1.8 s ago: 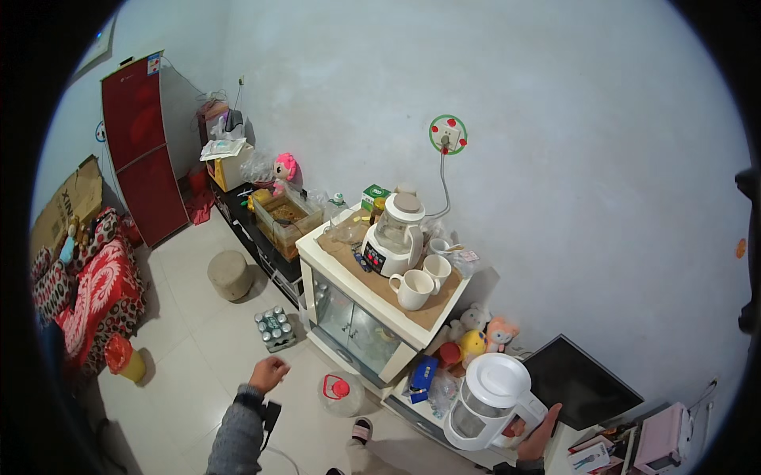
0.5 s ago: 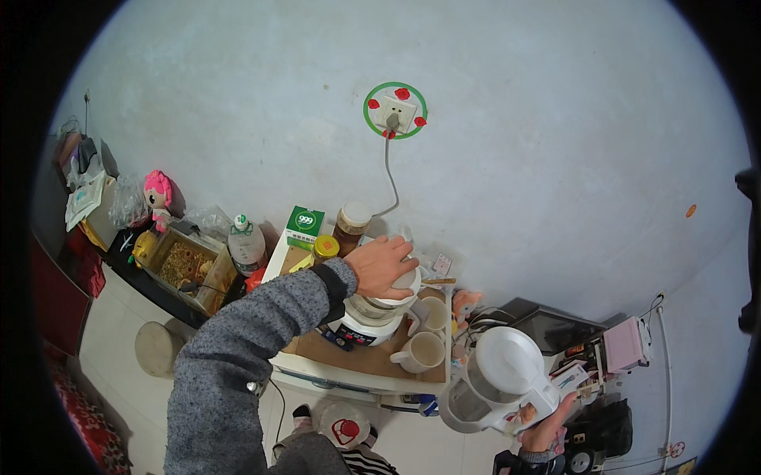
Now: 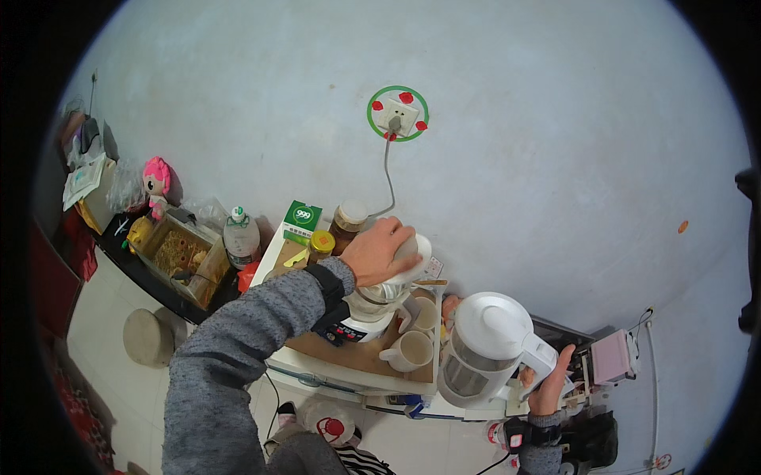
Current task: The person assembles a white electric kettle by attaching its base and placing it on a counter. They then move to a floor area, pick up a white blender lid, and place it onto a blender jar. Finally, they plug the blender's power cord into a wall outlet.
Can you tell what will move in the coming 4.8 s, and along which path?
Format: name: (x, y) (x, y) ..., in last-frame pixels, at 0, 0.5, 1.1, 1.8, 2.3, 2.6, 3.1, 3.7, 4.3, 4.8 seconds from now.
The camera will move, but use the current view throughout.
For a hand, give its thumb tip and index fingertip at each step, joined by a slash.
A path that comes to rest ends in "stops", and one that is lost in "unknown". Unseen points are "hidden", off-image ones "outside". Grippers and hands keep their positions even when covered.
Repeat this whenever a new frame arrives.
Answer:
white electric kettle: (487, 350) (472, 314) (452, 300) (448, 294) (449, 292) (447, 292) (446, 292) (447, 292) (446, 290) (440, 289)
round white pot lid: (404, 256) (287, 230) (170, 338) (176, 345) (180, 349) (185, 345) (185, 344) (186, 348) stops
left hand: (414, 258)/(410, 236) (266, 218)/(290, 208) (160, 338)/(170, 324) (167, 345)/(176, 329) (172, 348)/(181, 335) (176, 344)/(187, 331) (176, 343)/(187, 331) (177, 346)/(188, 334) stops
right hand: (573, 347)/(534, 359) (558, 266)/(516, 295) (511, 224)/(491, 270) (491, 206)/(490, 260) (486, 200)/(488, 253) (482, 199)/(487, 251) (479, 195)/(487, 249) (475, 193)/(483, 245) (469, 191)/(478, 242) (462, 190)/(477, 241)

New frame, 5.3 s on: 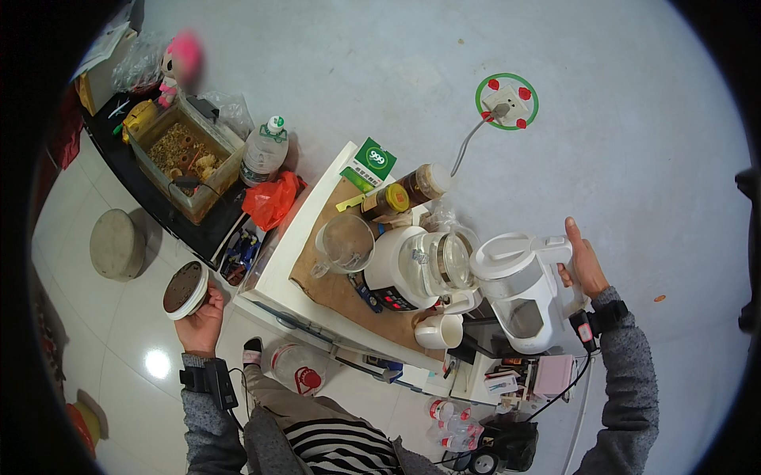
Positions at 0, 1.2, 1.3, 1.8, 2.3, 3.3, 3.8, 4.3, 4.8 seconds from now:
white electric kettle: (518, 292) (529, 325) (529, 338) (499, 407) (492, 415) (491, 410) (485, 410) (484, 409) (474, 420)
round white pot lid: (185, 290) (331, 221) (436, 243) (494, 269) (503, 252) (486, 265) stops
left hand: (176, 289)/(191, 273) (279, 187)/(310, 169) (401, 199)/(410, 184) (480, 269)/(487, 239) (490, 245)/(491, 216) (475, 266)/(480, 236) (471, 261)/(478, 235) (470, 262)/(478, 237) (478, 269)/(481, 236)
right hand: (572, 218)/(557, 261) (601, 317)/(568, 326) (594, 338)/(563, 347) (548, 425)/(525, 418) (540, 435)/(524, 422) (540, 435)/(515, 424) (534, 435)/(508, 424) (535, 434)/(508, 423) (525, 453)/(505, 442)

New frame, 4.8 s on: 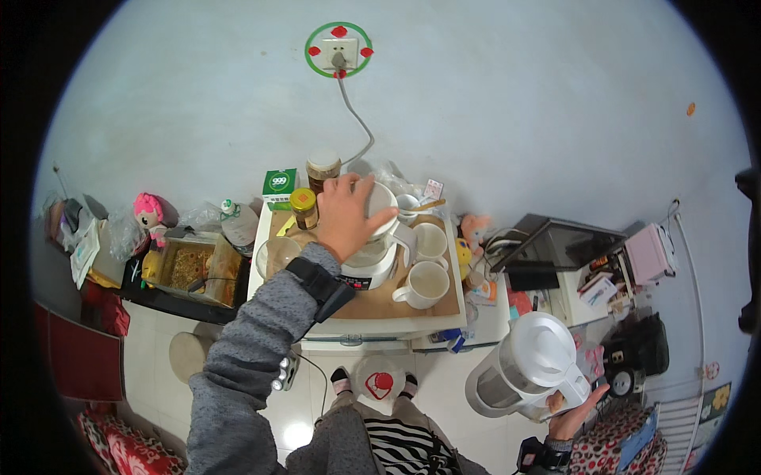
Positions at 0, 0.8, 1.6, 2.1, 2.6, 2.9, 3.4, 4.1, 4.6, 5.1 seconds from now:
white electric kettle: (523, 366) (555, 427) (590, 473) (636, 448) (642, 435) (649, 422) (665, 394) (678, 365) (687, 342) (693, 288)
left hand: (391, 212)/(372, 180) (437, 425)/(436, 412) (497, 372)/(491, 374) (569, 358)/(565, 359) (576, 365)/(570, 366) (567, 369)/(563, 371) (603, 356)/(599, 357) (588, 391)/(584, 393) (591, 380)/(588, 382) (584, 399)/(578, 400)
right hand: (602, 387)/(573, 380) (597, 454)/(580, 446) outside outside/(640, 468) (652, 458)/(645, 450) (660, 443)/(654, 436) (678, 409)/(670, 407) (691, 375)/(684, 374) (702, 351)/(694, 351) (706, 298)/(701, 297)

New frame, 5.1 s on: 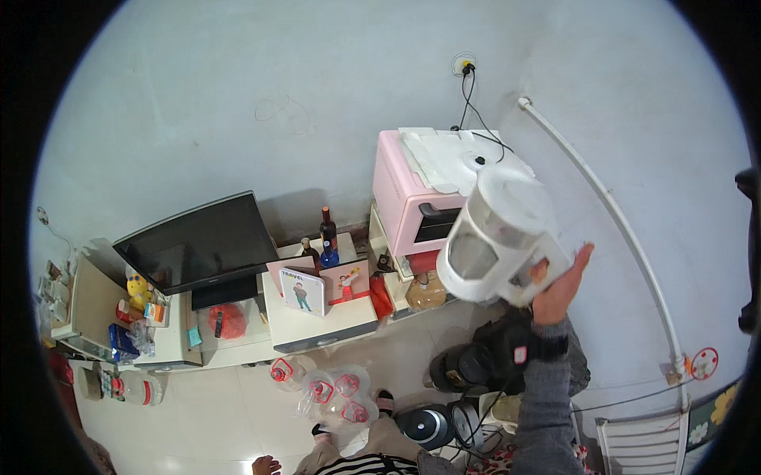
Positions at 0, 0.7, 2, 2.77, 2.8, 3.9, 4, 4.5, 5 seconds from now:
white electric kettle: (497, 234) (460, 133) (460, 142) hidden hidden hidden hidden hidden hidden
large clear water bottle with red handle: (291, 372) (291, 372) (291, 372) (288, 374) (288, 375) (277, 377) stops
left hand: (266, 457)/(269, 455) outside (290, 471)/(294, 472) (283, 387)/(276, 381) (283, 386)/(276, 379) (273, 385)/(263, 374) (272, 384)/(262, 374) (269, 382)/(259, 372) (309, 396)/(310, 396)
right hand: (590, 249)/(554, 254) (509, 124)/(488, 129) (516, 200)/(505, 207) (448, 431)/(448, 438) (440, 425)/(439, 434) (398, 404)/(398, 414) (393, 401)/(395, 409) (373, 388)/(376, 392) (365, 387)/(376, 390)

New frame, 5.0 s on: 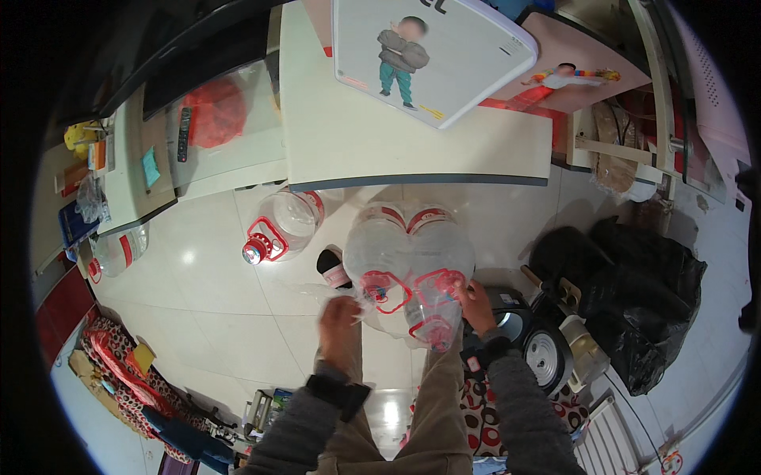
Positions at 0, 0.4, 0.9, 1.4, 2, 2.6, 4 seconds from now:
plastic-wrapped pack of water bottles: (410, 272) (408, 270) (406, 268) (398, 270) (398, 269) (382, 256) (379, 252)
left hand: (350, 305)/(351, 299) (420, 298)/(420, 296) (424, 295)/(426, 294) (421, 296)/(426, 297) (404, 296)/(413, 290) (386, 273)/(397, 260) (374, 271)/(388, 263)
right hand: (455, 285)/(465, 280) (438, 290)/(469, 273) (438, 278)/(457, 252) (413, 248)/(411, 235) (412, 235)/(418, 229) (388, 211)/(398, 202) (385, 219)/(389, 198)

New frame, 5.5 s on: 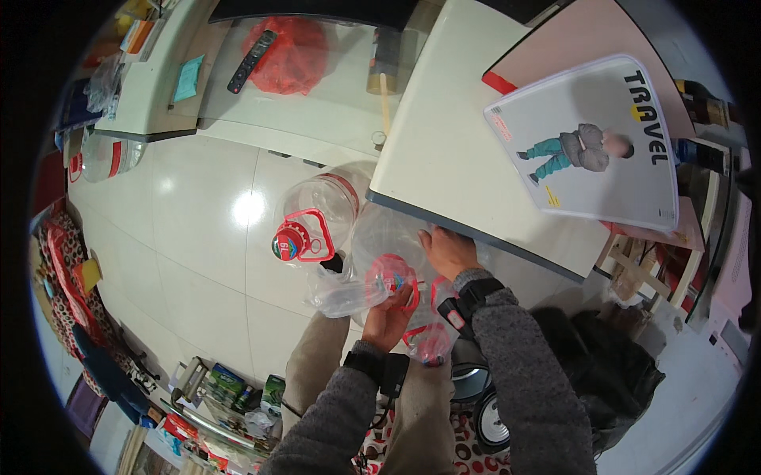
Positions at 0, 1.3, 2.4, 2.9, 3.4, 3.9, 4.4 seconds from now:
left hand: (398, 293)/(398, 275) (261, 367)/(264, 357) (294, 409)/(296, 380) (298, 411)/(298, 383) (296, 407)/(297, 378) (293, 402)/(289, 378) (322, 416)/(315, 400)
right hand: (419, 236)/(436, 230) (415, 427)/(419, 420) (498, 431)/(514, 427) (500, 431)/(513, 428) (507, 420)/(519, 418) (491, 438)/(505, 436) (403, 460)/(406, 453)

